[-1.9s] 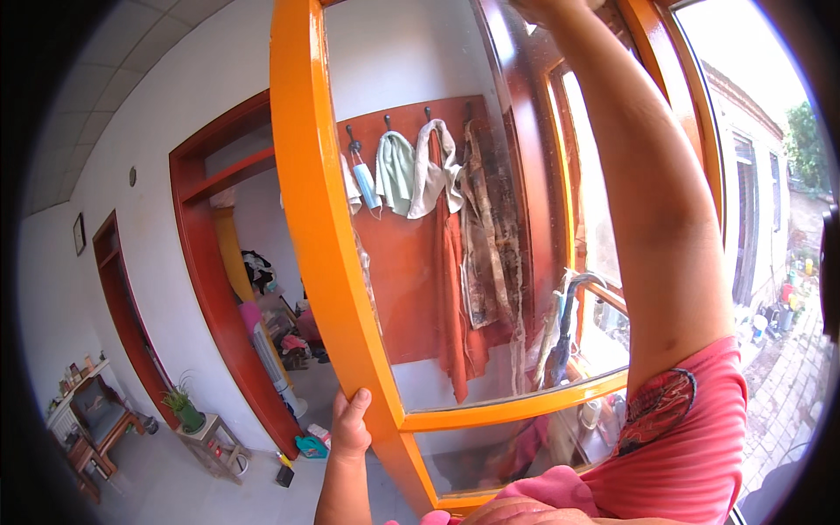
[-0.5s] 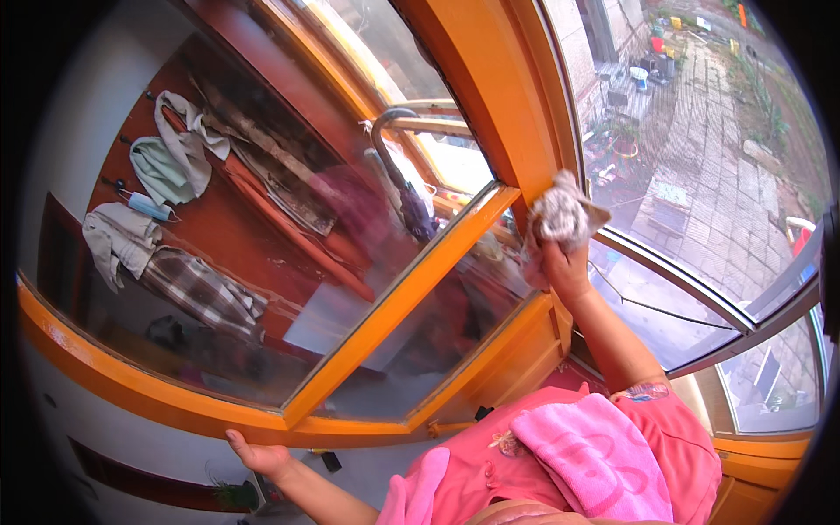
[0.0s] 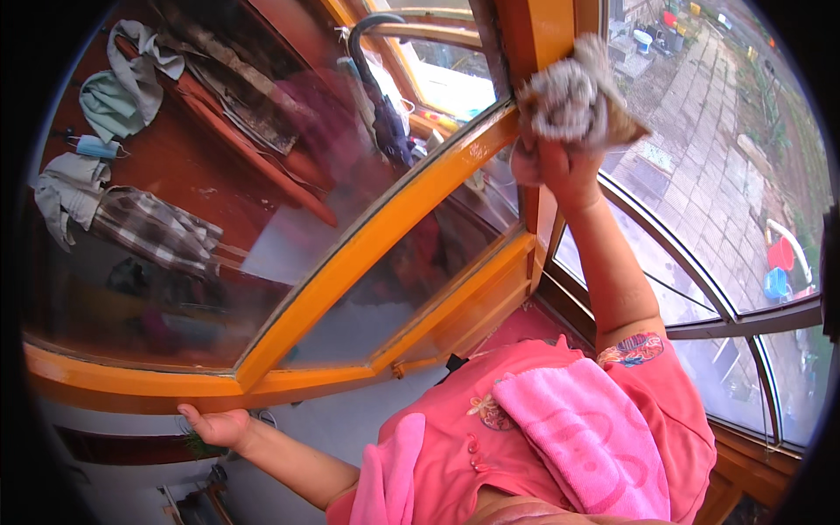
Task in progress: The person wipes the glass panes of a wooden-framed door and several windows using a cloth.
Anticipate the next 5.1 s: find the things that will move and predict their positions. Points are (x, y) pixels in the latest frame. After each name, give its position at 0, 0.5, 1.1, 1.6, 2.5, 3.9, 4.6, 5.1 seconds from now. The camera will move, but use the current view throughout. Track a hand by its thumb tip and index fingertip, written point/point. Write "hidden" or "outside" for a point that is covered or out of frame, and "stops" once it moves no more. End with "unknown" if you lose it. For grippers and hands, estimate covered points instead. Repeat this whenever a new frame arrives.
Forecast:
grey-white cleaning cloth: (575, 98) (555, 222) (556, 235) (530, 262) (338, 358) (314, 381) (136, 416) hidden
orange wooden door with glass panes: (367, 236) (361, 226) (310, 246) (293, 276) (270, 345) (249, 380) (266, 394) (264, 400)
left hand: (173, 409)/(172, 376) (166, 409)/(163, 376) (162, 401)/(146, 373) (162, 406)/(144, 372) (172, 356)/(167, 319) (161, 379)/(186, 315) (179, 395)/(206, 331) (241, 405)/(219, 362)
right hand: (536, 132)/(538, 104) (538, 227)/(537, 215) (550, 231)/(550, 220) (525, 259)/(519, 252) (335, 383)/(324, 371) (313, 389)/(287, 381) (179, 412)/(114, 425) unknown

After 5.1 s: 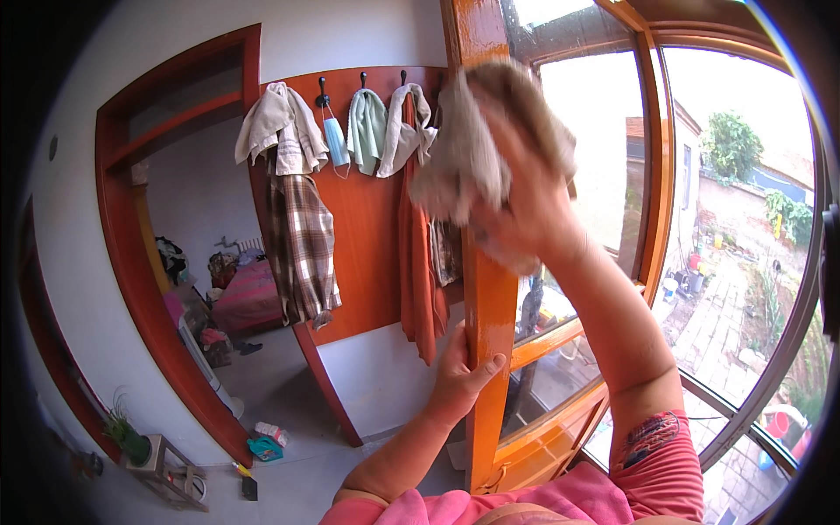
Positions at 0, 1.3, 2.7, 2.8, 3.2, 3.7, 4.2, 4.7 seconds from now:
grey-white cleaning cloth: (483, 138) outside hidden hidden (568, 262) (563, 291) (578, 339) (589, 400)
orange wooden door with glass panes: (558, 336) (550, 325) (553, 321) (541, 324) (547, 325) (541, 336) stops
left hand: (503, 354)/(491, 323) (495, 342)/(485, 325) (404, 326)/(449, 297) (396, 333)/(441, 297) (461, 328)/(453, 307) (457, 334)/(449, 312) (458, 336)/(444, 310) (460, 339)/(434, 311)
right hand: (474, 177)/(476, 89) outside unknown

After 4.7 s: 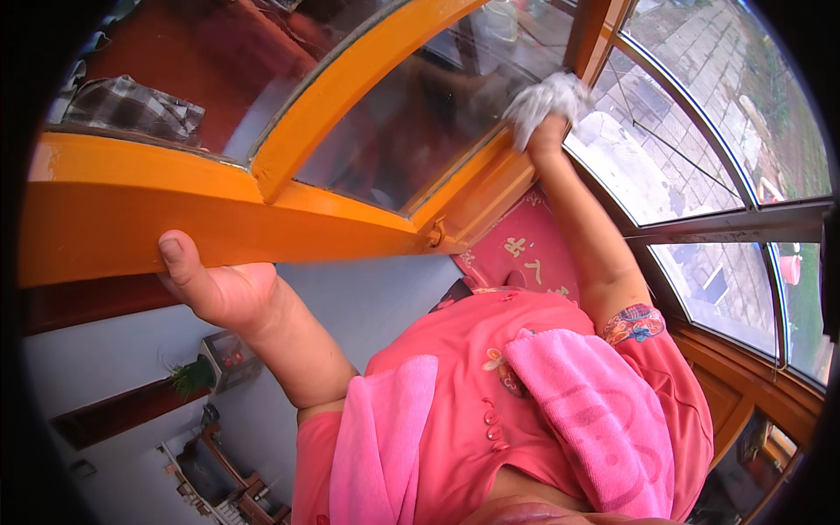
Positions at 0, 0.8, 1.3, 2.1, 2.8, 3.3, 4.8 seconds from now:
grey-white cleaning cloth: (547, 102) (523, 117) (581, 74) (526, 56) (398, 173) (443, 121) (579, 15)
orange wooden door with glass panes: (361, 68) (358, 70) (383, 56) (390, 71) (405, 55) (416, 45) (437, 31)
left hand: (161, 243)/(145, 190) (162, 245)/(148, 192) (171, 246)/(152, 191) (181, 269)/(158, 210) (186, 262)/(166, 197) (186, 273)/(168, 208) (190, 328)/(166, 255)
right hand: (537, 93)/(539, 86) (517, 111)/(526, 110) (610, 61)/(580, 48) (468, 107)/(467, 68) (381, 233)/(352, 188) (415, 182)/(403, 139) (550, 21)/outside

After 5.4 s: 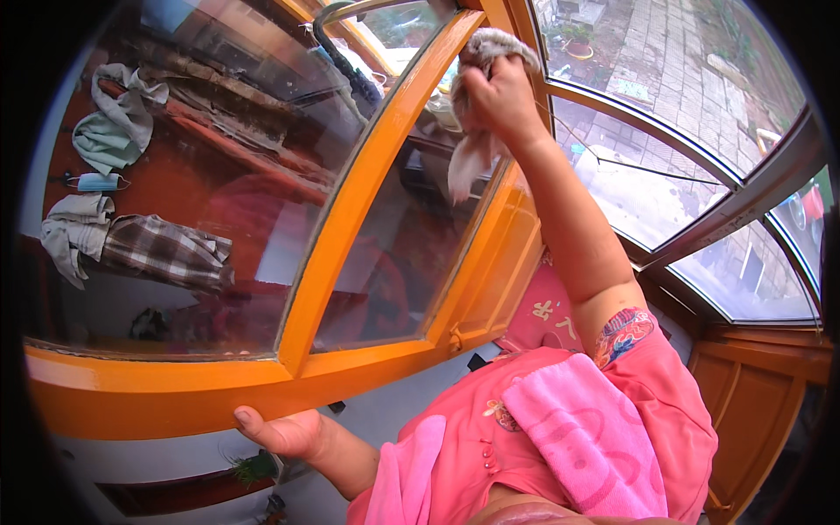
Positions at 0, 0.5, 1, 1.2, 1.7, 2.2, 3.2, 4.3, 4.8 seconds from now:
grey-white cleaning cloth: (488, 66) (488, 59) (491, 54) (462, 121) (471, 131) (478, 116) (525, 156) (465, 125) (464, 126)
orange wooden door with glass panes: (364, 177) (364, 171) (364, 169) (362, 171) (362, 173) (359, 175) (344, 193) (353, 211) (350, 210)
left hand: (234, 414)/(216, 370) (233, 411)/(216, 366) (230, 409)/(213, 363) (228, 408)/(213, 363) (231, 411)/(214, 367) (228, 412)/(213, 370) (229, 415)/(210, 372) (241, 396)/(213, 358) (241, 391)/(219, 347)
right hand: (464, 78)/(468, 64) (466, 75)/(472, 67) (463, 78)/(469, 67) (435, 147)/(437, 126) (445, 155)/(445, 130) (458, 145)/(457, 121) (511, 157)/(521, 156) (435, 156)/(432, 136) (435, 168)/(430, 149)

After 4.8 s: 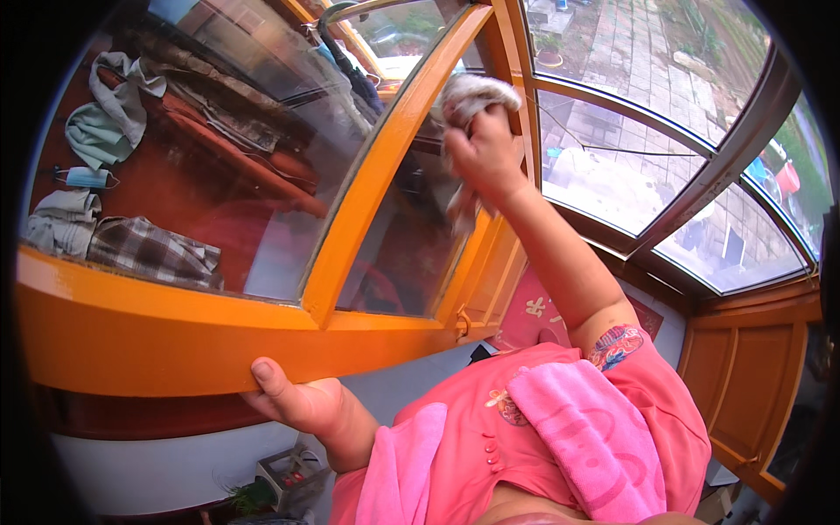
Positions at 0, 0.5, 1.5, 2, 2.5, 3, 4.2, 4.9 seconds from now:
grey-white cleaning cloth: (474, 102) (458, 194) (628, 362) (722, 385) (747, 355) (785, 269) hidden hidden
orange wooden door with glass panes: (381, 164) (382, 148) (545, 191) (736, 195) (722, 87) (679, 46) (737, 40) (709, 43)
left hand: (253, 367)/(225, 322) (257, 352)/(232, 314) (531, 410)/(462, 337) (746, 320)/(789, 266) (792, 196)/(806, 157) (779, 169)/(791, 133) unknown
right hand: (448, 141)/(442, 124) (439, 231)/(432, 217) (656, 368)/(649, 340) (744, 398)/(738, 374) (764, 370)/(759, 346) (800, 299)/(798, 261) unknown

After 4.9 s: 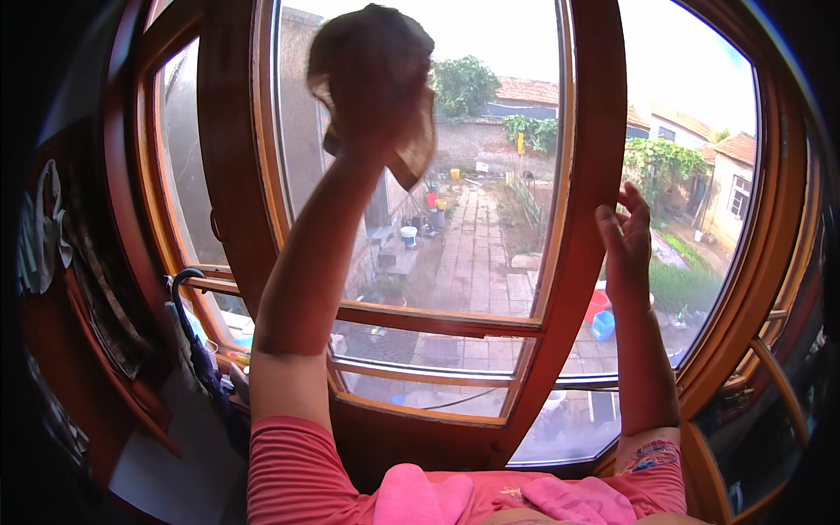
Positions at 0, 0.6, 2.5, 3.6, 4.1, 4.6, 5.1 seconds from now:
grey-white cleaning cloth: (374, 72) (323, 30) outside outside outside outside (323, 9)
orange wooden door with glass panes: (433, 322) (415, 319) (426, 322) (402, 326) stops
left hand: (430, 79)/(384, 30) outside outside outside outside outside outside
right hand: (599, 208)/(609, 187) (603, 206)/(597, 203) (592, 218)/(597, 213) (608, 217)/(604, 212) (616, 219)/(611, 215) (625, 219)/(621, 213) (617, 219)/(613, 211)

